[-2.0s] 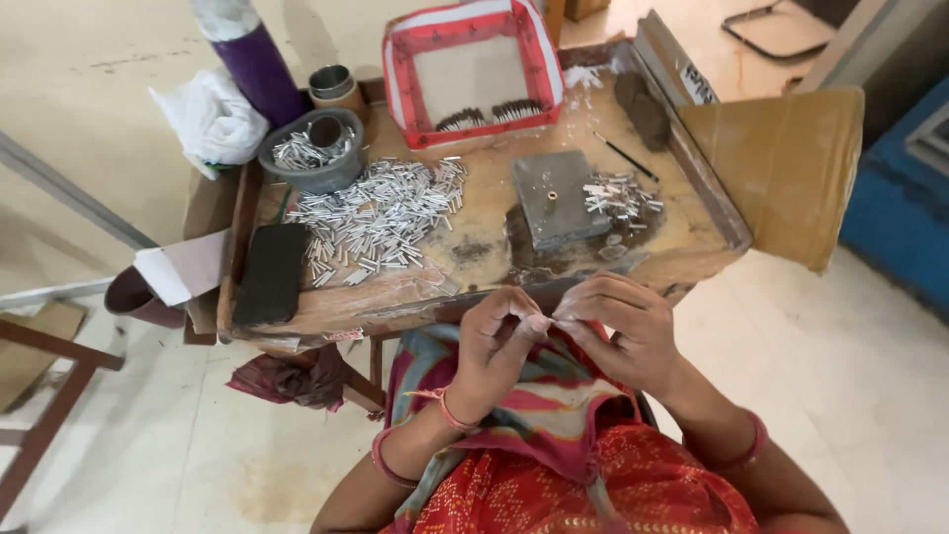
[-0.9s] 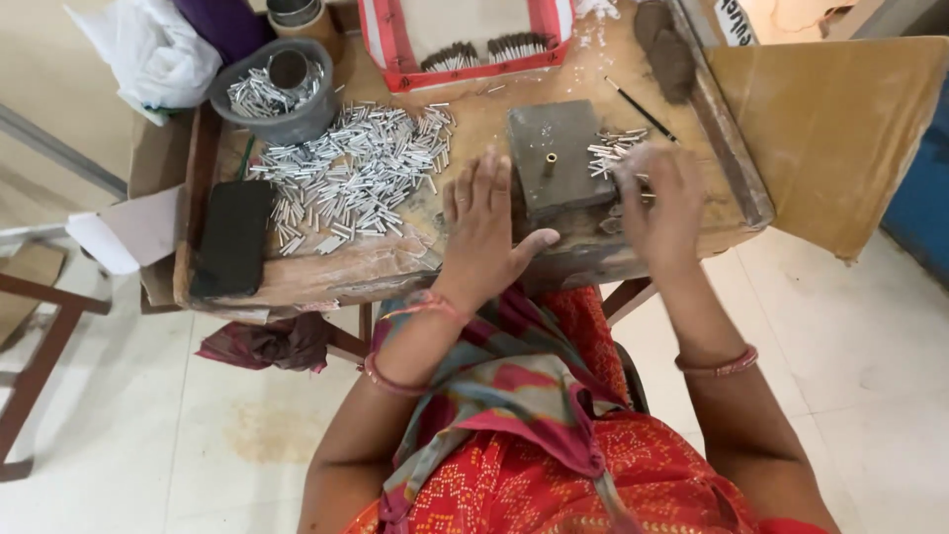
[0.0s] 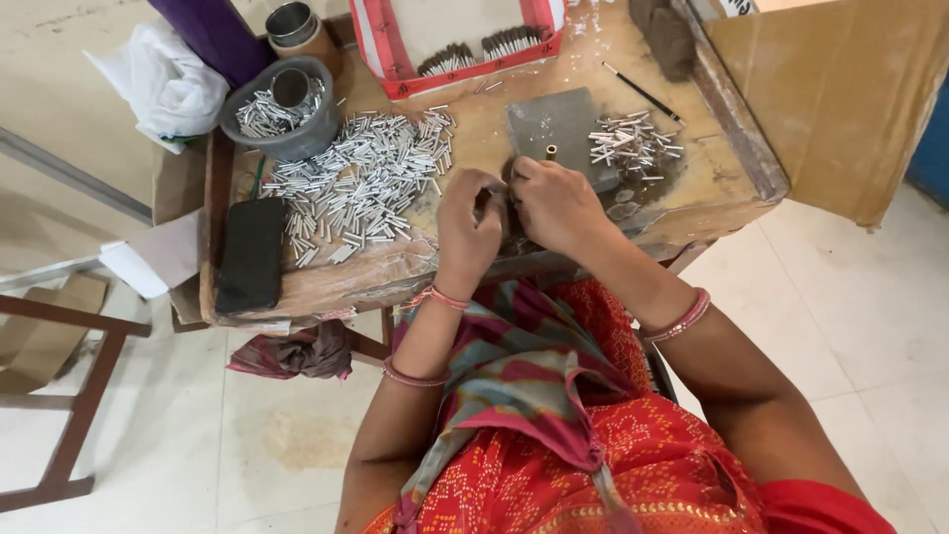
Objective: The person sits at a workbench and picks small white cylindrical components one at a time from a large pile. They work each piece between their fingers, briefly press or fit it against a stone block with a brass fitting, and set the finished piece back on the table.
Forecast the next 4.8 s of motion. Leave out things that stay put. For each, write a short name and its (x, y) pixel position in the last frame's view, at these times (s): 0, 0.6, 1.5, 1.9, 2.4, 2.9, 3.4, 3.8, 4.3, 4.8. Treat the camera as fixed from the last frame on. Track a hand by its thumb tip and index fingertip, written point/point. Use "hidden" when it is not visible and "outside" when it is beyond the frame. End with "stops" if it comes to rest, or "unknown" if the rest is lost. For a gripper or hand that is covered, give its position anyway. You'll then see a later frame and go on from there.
small white tube: hidden hidden hidden hidden hidden hidden (509, 238) (551, 263) (553, 280) (554, 295)
tuft of brown bristles: hidden (514, 206) (532, 271) (467, 238) (483, 257) (527, 260) (532, 267) (560, 263) hidden hidden
left hand: (495, 193)/(492, 185) (508, 220)/(505, 209) (520, 281)/(522, 274) (459, 244)/(454, 238) (494, 261)/(491, 255) (428, 204)/(432, 186) (494, 256)/(506, 232) (539, 276)/(541, 260) (548, 315)/(548, 299) (549, 306)/(535, 301)
right hand: (526, 207)/(522, 201) (528, 191)/(527, 183) (544, 278)/(545, 266) (522, 224)/(522, 210) (496, 273)/(489, 249) (538, 268)/(538, 257) (542, 271)/(542, 258) (577, 264)/(566, 260) (576, 321)/(559, 306) (588, 306)/(584, 304)

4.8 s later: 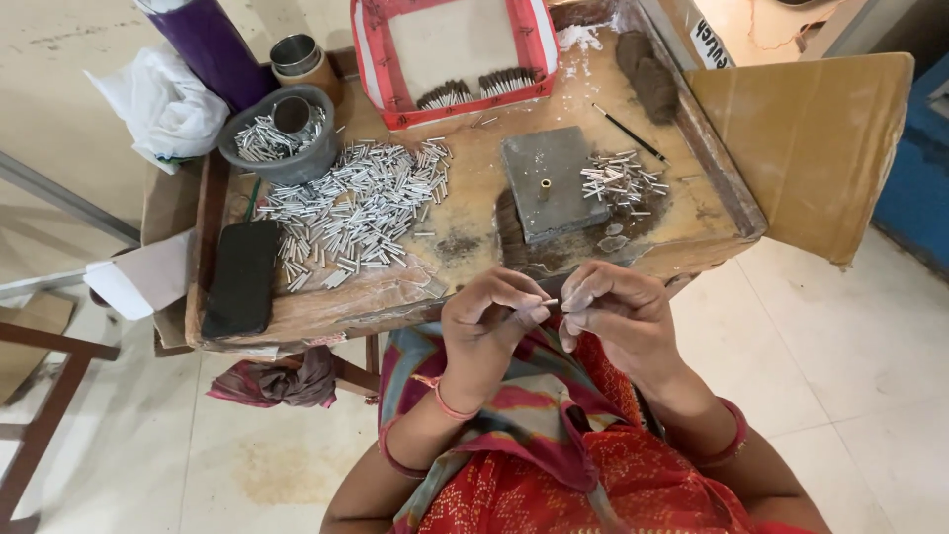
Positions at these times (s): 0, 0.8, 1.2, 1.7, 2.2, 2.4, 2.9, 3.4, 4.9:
small white tube: (549, 303) (553, 308) (556, 307) (551, 304) (550, 303) (551, 301) (552, 305) (533, 289) (528, 298)
left hand: (544, 313)/(531, 308) (549, 316)/(534, 313) (551, 314)/(535, 309) (550, 310)/(536, 307) (546, 310)/(534, 302) (548, 309)/(536, 302) (550, 313)/(538, 308) (529, 291)/(519, 290) (521, 298)/(509, 299)
right hand: (581, 313)/(576, 311) (570, 309)/(570, 306) (585, 310)/(582, 304) (567, 307)/(569, 301) (556, 311)/(553, 278) (569, 307)/(562, 294) (569, 303)/(564, 293) (548, 295)/(549, 287) (540, 301)/(545, 290)

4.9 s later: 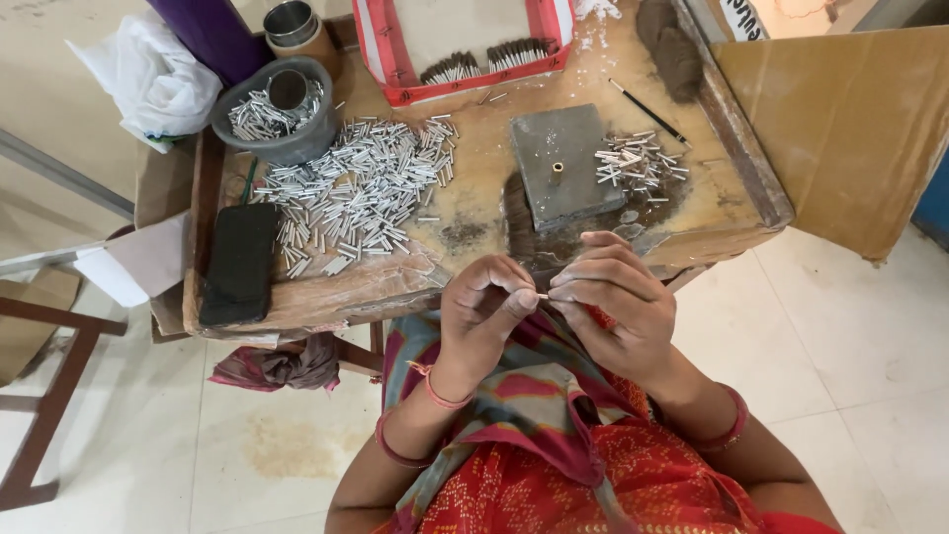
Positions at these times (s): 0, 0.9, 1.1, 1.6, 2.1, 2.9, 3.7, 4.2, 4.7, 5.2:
small white tube: (540, 295) (551, 309) (552, 309) (554, 310) (558, 309) (549, 301) hidden hidden hidden hidden
left hand: (532, 294)/(518, 294) (548, 314)/(534, 313) (549, 316)/(535, 319) (546, 312)/(537, 317) (553, 312)/(544, 322) (549, 311)/(538, 316) (545, 304)/(537, 316) (527, 289)/(519, 301) (515, 255)/(513, 236) (494, 245)/(493, 210)
right hand: (552, 299)/(559, 289) (560, 312)/(564, 307) (560, 318)/(566, 313) (560, 315)/(567, 310) (564, 311)/(568, 304) (561, 312)/(557, 299) (594, 247)/(583, 243) (593, 248)/(590, 240) (626, 175)/(623, 167) (547, 225)/(547, 223)

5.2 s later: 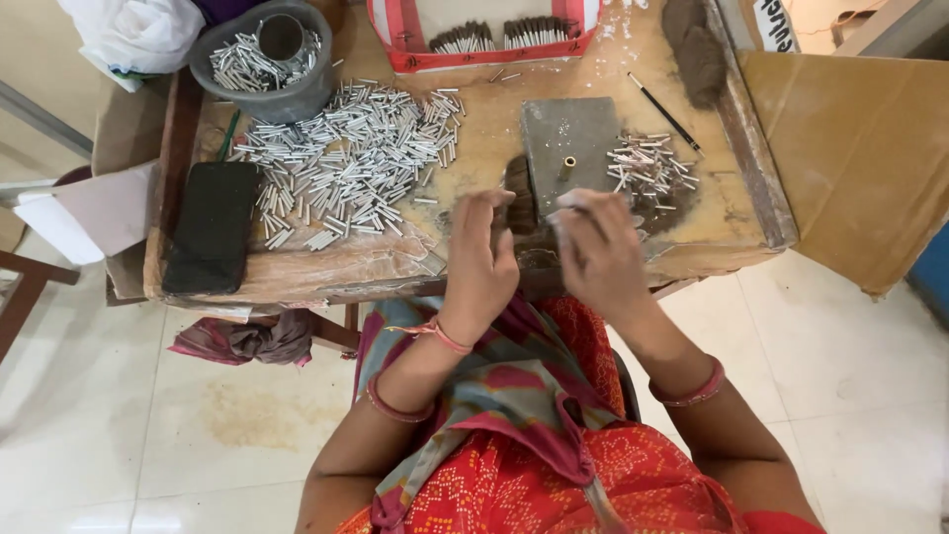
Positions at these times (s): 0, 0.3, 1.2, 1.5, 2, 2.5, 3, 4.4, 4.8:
tuft of brown bristles: hidden hidden hidden (538, 226) (545, 250) (544, 256) (545, 265) (554, 273) (569, 282)
left hand: (504, 235)/(509, 198) (508, 253)/(507, 192) (515, 230)/(515, 218) (517, 230)/(515, 220) (522, 234)/(520, 218) stops
right hand: (562, 220)/(562, 218) (530, 236)/(524, 213) (533, 228)/(531, 218) (561, 223)/(559, 218) (556, 251)/(561, 247) (555, 257)/(559, 251) (555, 261)/(560, 257) (564, 275)/(565, 265) (585, 278)/(583, 272)

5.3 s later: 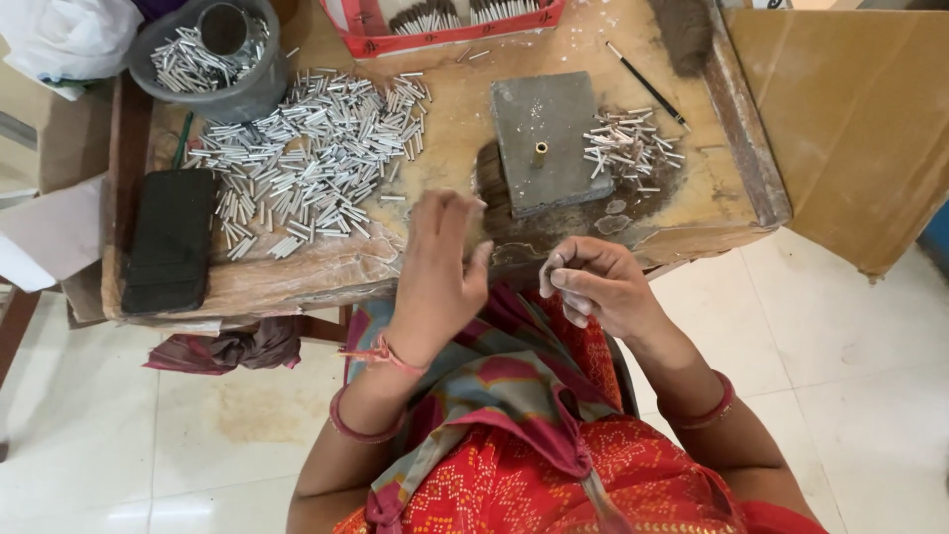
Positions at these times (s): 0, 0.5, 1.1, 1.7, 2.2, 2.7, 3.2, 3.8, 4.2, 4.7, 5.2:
tuft of brown bristles: (549, 277) (541, 298) (544, 297) (551, 293) (556, 289) (556, 285) (561, 278) (560, 284) (562, 284) (581, 220) (583, 213)
left hand: (484, 253)/(479, 205) (532, 303)/(534, 294) (541, 292)/(542, 298) (549, 298)/(550, 302) (550, 292)/(547, 295) (551, 289)/(548, 294) (556, 284)/(550, 290) (556, 286)/(557, 293) (558, 290)/(556, 296) (531, 174)/(518, 125) (560, 177)/(538, 164)
right hand: (564, 270)/(560, 266) (560, 295)/(548, 292) (545, 310)/(551, 294) (561, 300)/(564, 287) (559, 292)/(563, 284) (561, 288)/(563, 278) (568, 279)/(567, 271) (572, 291)/(571, 284) (565, 291)/(571, 284) (590, 220)/(587, 212) (593, 219)/(591, 208)

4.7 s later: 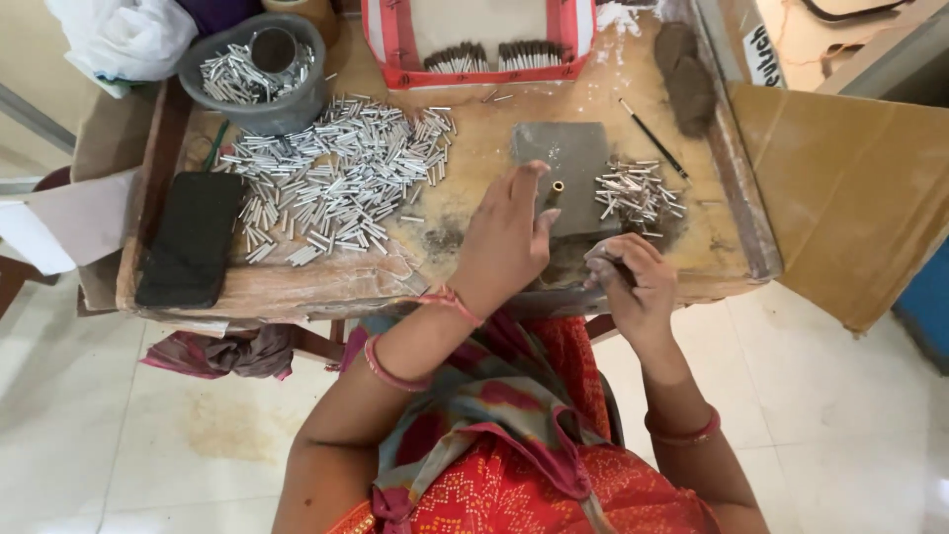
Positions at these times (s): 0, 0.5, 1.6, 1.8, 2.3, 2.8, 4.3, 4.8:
small brass cylinder: (556, 190) (555, 209) hidden hidden hidden hidden (554, 215) (557, 219)
left hand: (546, 213)/(540, 167) (572, 218)/(553, 204) (546, 233)/(544, 214) (550, 231)/(544, 215) (551, 229)/(544, 218) (552, 230)/(541, 219) (552, 229)/(546, 212) (560, 229)/(548, 215)
right hand: (596, 260)/(594, 253) (599, 260)/(598, 250) (555, 227)/(553, 191) (559, 229)/(559, 194) (556, 245)/(559, 202) (561, 243)/(558, 199) (572, 231)/(569, 216) (577, 230)/(598, 187)

